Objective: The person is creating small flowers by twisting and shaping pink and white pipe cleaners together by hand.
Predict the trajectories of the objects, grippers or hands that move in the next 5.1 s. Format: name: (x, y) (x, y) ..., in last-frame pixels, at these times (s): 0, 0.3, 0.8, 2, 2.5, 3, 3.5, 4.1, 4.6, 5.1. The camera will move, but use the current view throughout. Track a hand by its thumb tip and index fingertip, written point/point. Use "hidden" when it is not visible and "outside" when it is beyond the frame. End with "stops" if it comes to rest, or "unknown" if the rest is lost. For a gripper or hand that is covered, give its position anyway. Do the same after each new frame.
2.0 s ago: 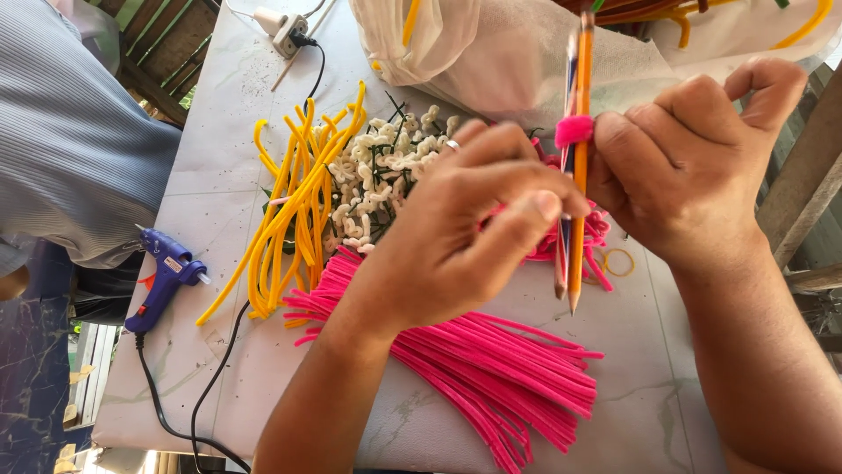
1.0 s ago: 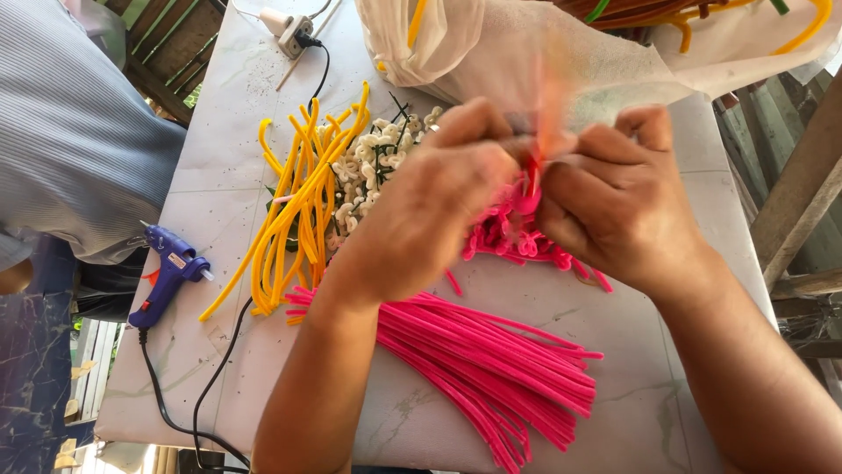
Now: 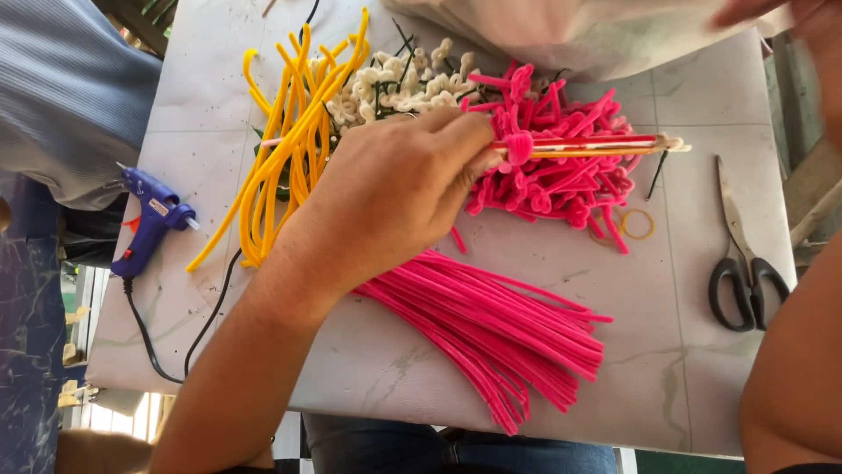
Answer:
pair of pencils, orange and red striped: (568, 147) (494, 192) (415, 197) (507, 221) stops
pink pipe cleaner coiled into a flower: (518, 147) (489, 170) (451, 199) (559, 165) (583, 90) (590, 107) (545, 125) (558, 104) (551, 113) (579, 121)
left hand: (499, 155)/(478, 154) (490, 192)/(475, 196) (335, 191)/(343, 192) (483, 188)/(472, 159) (558, 97)/(534, 137) (556, 122)/(589, 118) (548, 129)/(538, 128) (545, 117)/(532, 125) (540, 125)/(536, 109) (554, 135)/(586, 88)
right hand: (744, 13)/(698, 46) (510, 206)/(536, 203) (582, 210)/(569, 185) (585, 124)/(582, 134) (589, 118)/(606, 73) (612, 110)/(601, 120) (574, 119)/(575, 119) (568, 130)/(579, 103) (563, 130)/(564, 117) (573, 147)/(589, 118)

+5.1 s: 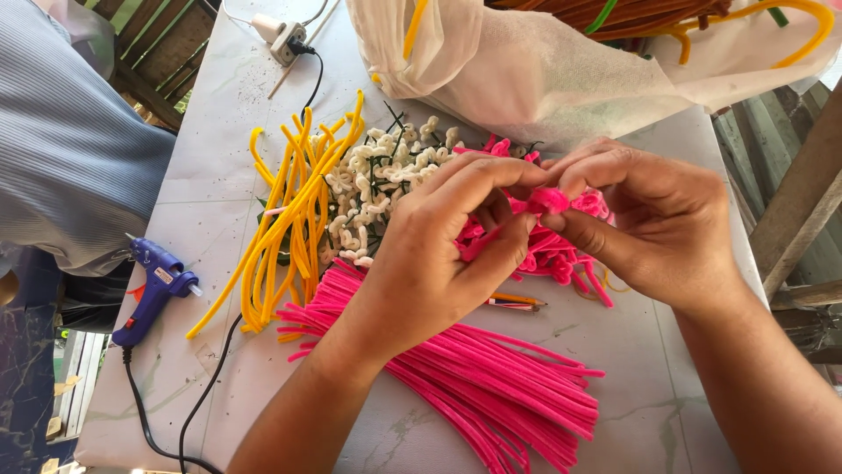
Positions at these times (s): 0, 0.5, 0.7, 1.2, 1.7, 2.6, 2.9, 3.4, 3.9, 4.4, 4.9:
pink pipe cleaner coiled into a flower: (547, 201) (546, 190) (556, 214) (584, 231) (567, 246) (563, 292) (547, 284) (552, 251) (551, 254) (566, 159) (553, 182)
left hand: (526, 217)/(549, 178) (535, 209)/(540, 179) (550, 226)/(554, 198) (539, 240)/(559, 216) (565, 261)/(562, 223) (532, 287)/(535, 292) (515, 271)/(497, 292) (539, 246)/(521, 259) (538, 225)/(517, 252) (589, 239)/(558, 220) (531, 188)/(540, 161)
right hand: (546, 220)/(558, 197) (559, 194)/(561, 185) (565, 224)/(576, 207) (584, 270)/(606, 237) (576, 250)/(577, 231) (570, 284)/(565, 277) (553, 293)/(551, 271) (562, 261)/(551, 236) (553, 261)/(562, 253) (583, 163)/(591, 166) (569, 185)/(570, 203)

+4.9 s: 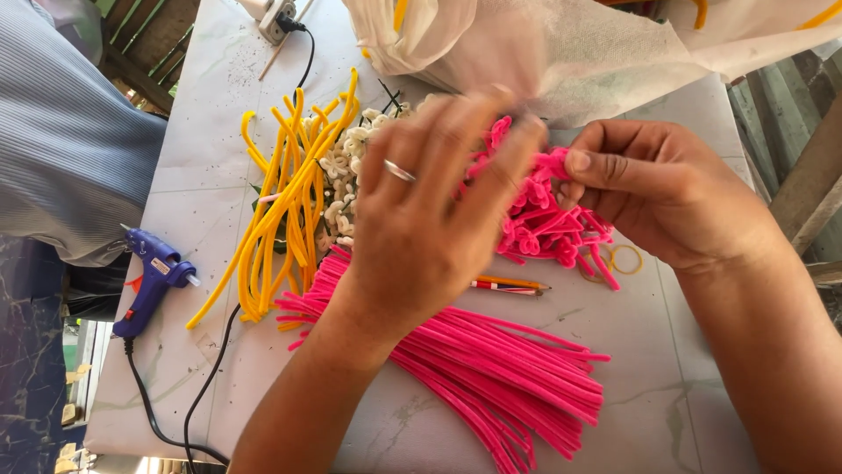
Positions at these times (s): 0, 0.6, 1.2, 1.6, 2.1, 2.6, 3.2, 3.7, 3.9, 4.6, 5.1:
pink pipe cleaner coiled into a flower: (555, 163) (549, 180) (558, 182) (542, 182) (519, 195) (540, 239) (551, 225) (556, 139) (544, 133) (558, 135) (557, 168)
left hand: (530, 171)/(541, 141) (538, 200)/(517, 207) (508, 148)/(491, 170) (525, 178)/(518, 174) (511, 188)/(496, 202) (545, 240)/(514, 248) (539, 237)/(552, 269) (539, 151)/(537, 168) (536, 153)/(543, 165) (544, 159)/(549, 177) (551, 174)/(556, 160)
right hand: (573, 167)/(573, 185) (561, 182)/(541, 181) (568, 181)/(587, 197) (546, 172)/(569, 192) (521, 198)/(524, 208) (536, 212)/(553, 266) (561, 215)/(549, 203) (555, 137)/(565, 106) (545, 141)/(568, 136) (559, 138)/(595, 133) (555, 173)/(577, 167)

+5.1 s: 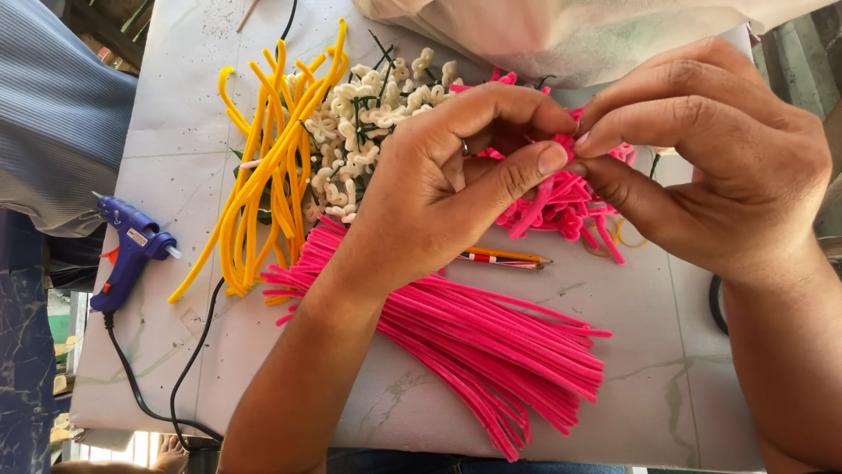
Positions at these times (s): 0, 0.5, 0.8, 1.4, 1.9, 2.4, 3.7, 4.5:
pink pipe cleaner coiled into a flower: (566, 147) (543, 138) (561, 142) (594, 126) (621, 132) (614, 156) (602, 169) (561, 240)
left hand: (560, 155)/(567, 139) (534, 135)/(543, 119) (545, 139)/(548, 120) (570, 161)/(567, 133) (595, 178)/(596, 105) (601, 193)/(612, 136) (578, 174)/(603, 165) (541, 239)/(558, 222)
right hand: (563, 152)/(589, 146) (528, 194)/(541, 189) (545, 179)/(563, 160) (579, 161)/(601, 140) (611, 161)/(633, 142) (613, 191)/(631, 162) (577, 174)/(580, 152) (557, 223)/(529, 255)

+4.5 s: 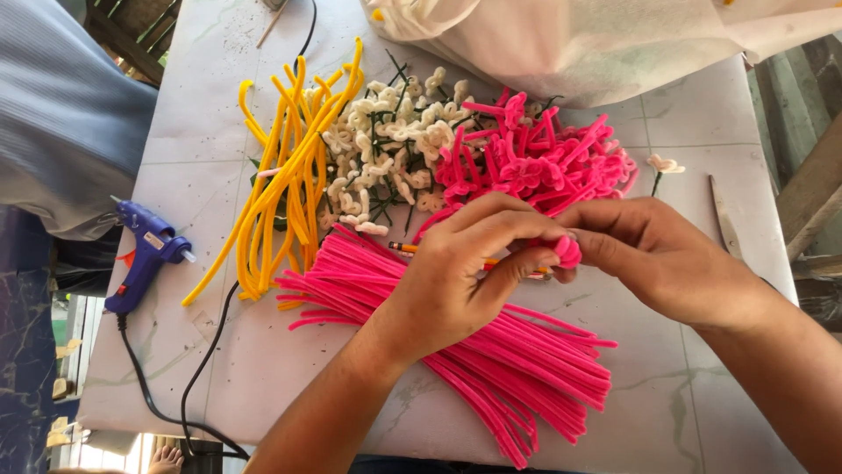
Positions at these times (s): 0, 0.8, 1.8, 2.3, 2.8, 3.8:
pink pipe cleaner coiled into a flower: (564, 250) (541, 234) (541, 219) (559, 247) (560, 230) (535, 222)
left hand: (547, 248)/(562, 232) (539, 256)/(544, 220) (534, 233)/(528, 233) (528, 247)/(543, 234) (533, 235)/(544, 221) (534, 236)/(529, 249)
right hand: (561, 234)/(534, 264) (557, 242)/(527, 267) (553, 243)/(574, 220) (568, 255)/(563, 245) (571, 242)/(545, 236) (547, 230)/(545, 211)

